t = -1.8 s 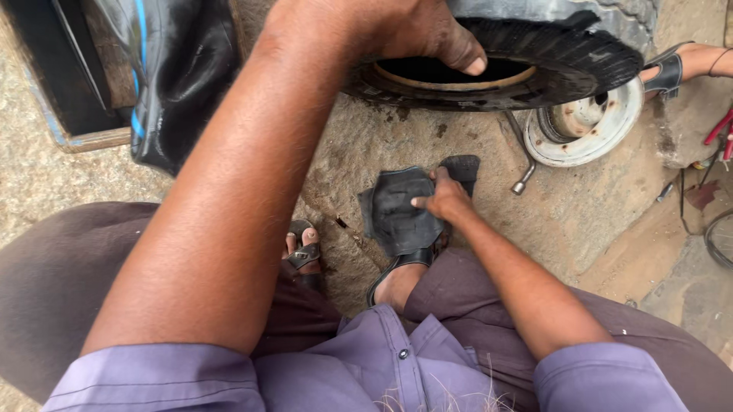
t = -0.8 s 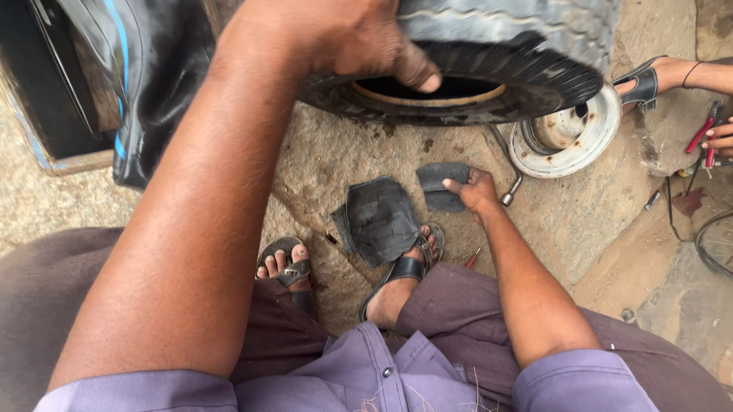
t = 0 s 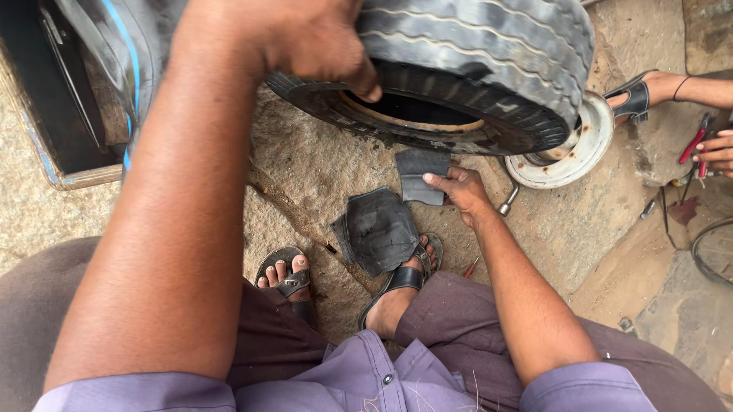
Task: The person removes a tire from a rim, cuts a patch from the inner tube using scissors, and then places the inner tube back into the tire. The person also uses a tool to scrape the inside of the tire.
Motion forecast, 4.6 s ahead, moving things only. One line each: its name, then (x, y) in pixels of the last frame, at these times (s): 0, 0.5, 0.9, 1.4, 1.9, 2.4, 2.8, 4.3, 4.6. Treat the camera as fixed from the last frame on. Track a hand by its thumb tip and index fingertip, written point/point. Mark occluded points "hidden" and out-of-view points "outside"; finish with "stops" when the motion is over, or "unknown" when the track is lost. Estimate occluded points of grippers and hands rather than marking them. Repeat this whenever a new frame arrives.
small rectangular rubber patch: (423, 176) (386, 148) (411, 129) (397, 137) (387, 142) hidden hidden hidden hidden
left hand: (367, 96)/(349, 34) (368, 94)/(352, 34) (369, 96)/(367, 21) (374, 98)/(376, 12) (377, 98)/outside (381, 99)/outside (389, 101)/outside (393, 92)/outside (402, 94)/outside
right hand: (424, 183)/(431, 179) (405, 158)/(408, 148) (416, 150)/(419, 134) (403, 178)/(400, 151) (403, 175)/(402, 129) (407, 117)/(414, 111) (409, 110)/(410, 111) (381, 164)/(399, 110) (362, 158)/(388, 107)

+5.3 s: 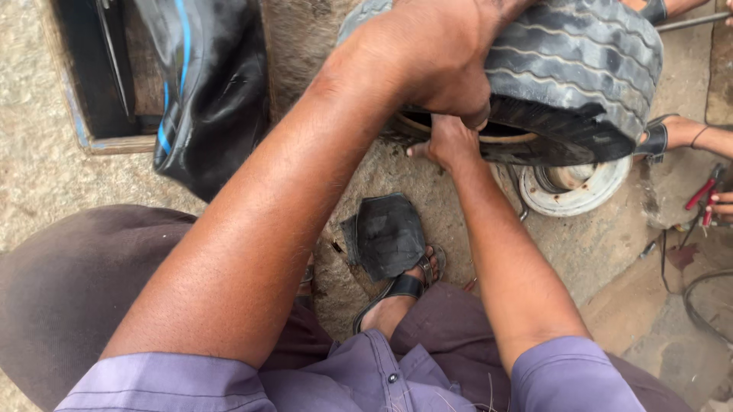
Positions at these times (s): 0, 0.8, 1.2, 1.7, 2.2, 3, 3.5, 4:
small worn black tire: hidden (551, 88) (557, 87) (537, 90) (527, 92) (541, 83) (533, 87) (525, 106)
right hand: (406, 159)/(434, 112) (422, 150)/(434, 99) (430, 152)/(462, 123) (426, 154)/(446, 125) (419, 148)/(438, 106) (411, 150)/(433, 114) (387, 135)/(416, 137) (593, 118)/(528, 108)

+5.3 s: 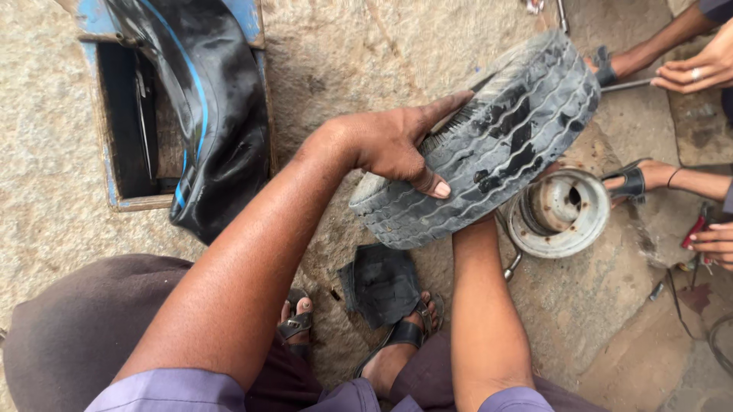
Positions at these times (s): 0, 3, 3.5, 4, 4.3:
small worn black tire: (481, 140) (487, 171) (464, 152) (465, 122) (480, 140)
left hand: (438, 201)/(467, 88) (390, 170)/(434, 92) (444, 140)/(501, 110) (391, 148)/(452, 31) (387, 157)/(423, 58)
right hand: (490, 129)/(444, 133) (517, 239)/(571, 157) (514, 255)/(547, 172) (525, 227)/(583, 142) (551, 237)/(582, 163)

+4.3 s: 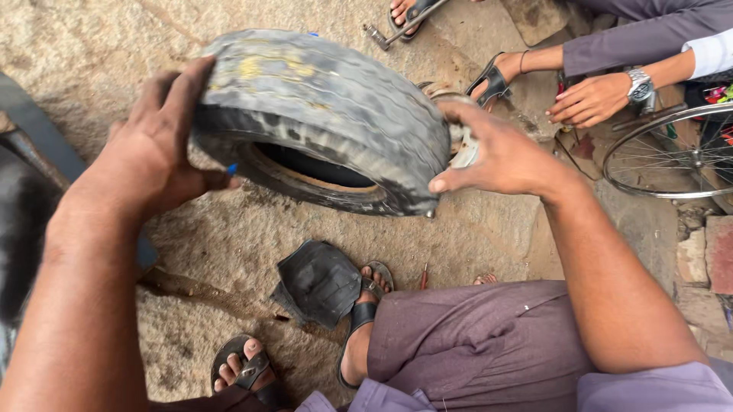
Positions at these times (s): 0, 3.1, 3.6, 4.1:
small worn black tire: (321, 124) hidden (293, 154) (293, 152)
large black rubber patch: (317, 282) (317, 296) (309, 222) (354, 185)
right hand: (435, 193)/(440, 97) (332, 271)/(336, 253) (312, 158)/(307, 132) (336, 197)/(334, 188)

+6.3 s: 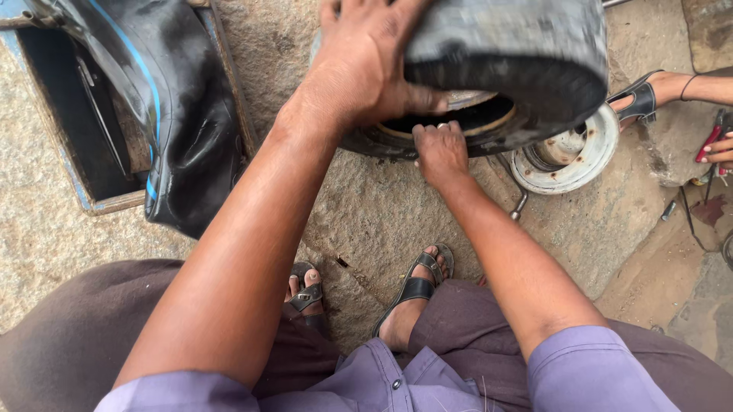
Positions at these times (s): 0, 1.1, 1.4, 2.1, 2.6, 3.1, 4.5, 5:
small worn black tire: (470, 71) (495, 173) (510, 172) (402, 124) (413, 125) (402, 114) (393, 129) (384, 89)
black inner tube with blue stripe: (172, 109) (172, 109) (172, 109) (172, 109) (172, 109) (172, 109) (172, 109) (69, 22)
left hand: (433, 110)/outside (521, 224)/(556, 184) (536, 212)/(569, 167) (379, 63)/(340, 27) (352, 81)/(341, 28) (425, 141)/(405, 137) (442, 203)/(391, 193) (412, 175)/(389, 142)
right hand: (419, 156)/(424, 142) (422, 164)/(436, 134) (414, 160)/(428, 123) (407, 227)/(397, 185) (377, 212)/(398, 175) (372, 215)/(389, 170) (546, 24)/(562, 27) (63, 53)/(103, 62)

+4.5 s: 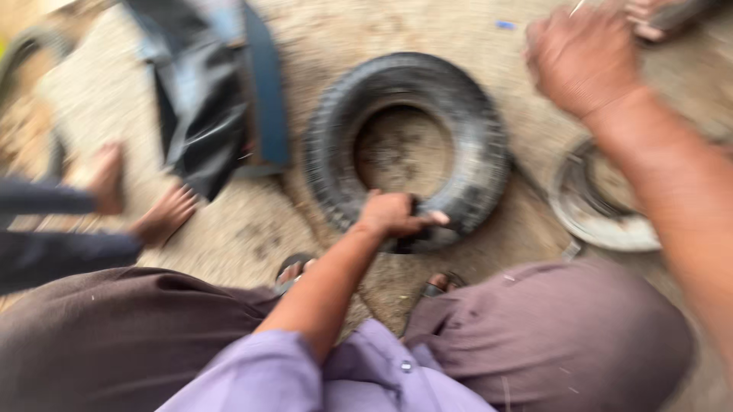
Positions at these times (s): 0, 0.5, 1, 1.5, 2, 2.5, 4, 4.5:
small worn black tire: (407, 151) (404, 119) (388, 157) (416, 139) (395, 135) (389, 133) (419, 157) (419, 157)
black inner tube with blue stripe: (195, 92) (188, 88) (324, 104) (445, 118) (436, 109) (448, 89) (467, 111) (430, 125)
left hand: (445, 220)/(411, 213) (424, 194)/(413, 166) (439, 231)/(417, 194) (456, 226)/(427, 196) (443, 227)/(419, 182) (439, 229)/(409, 186) (389, 188)/(393, 191) (349, 107)/(322, 124)
right hand: (530, 46)/(552, 47) (175, 84)/(197, 91) unknown

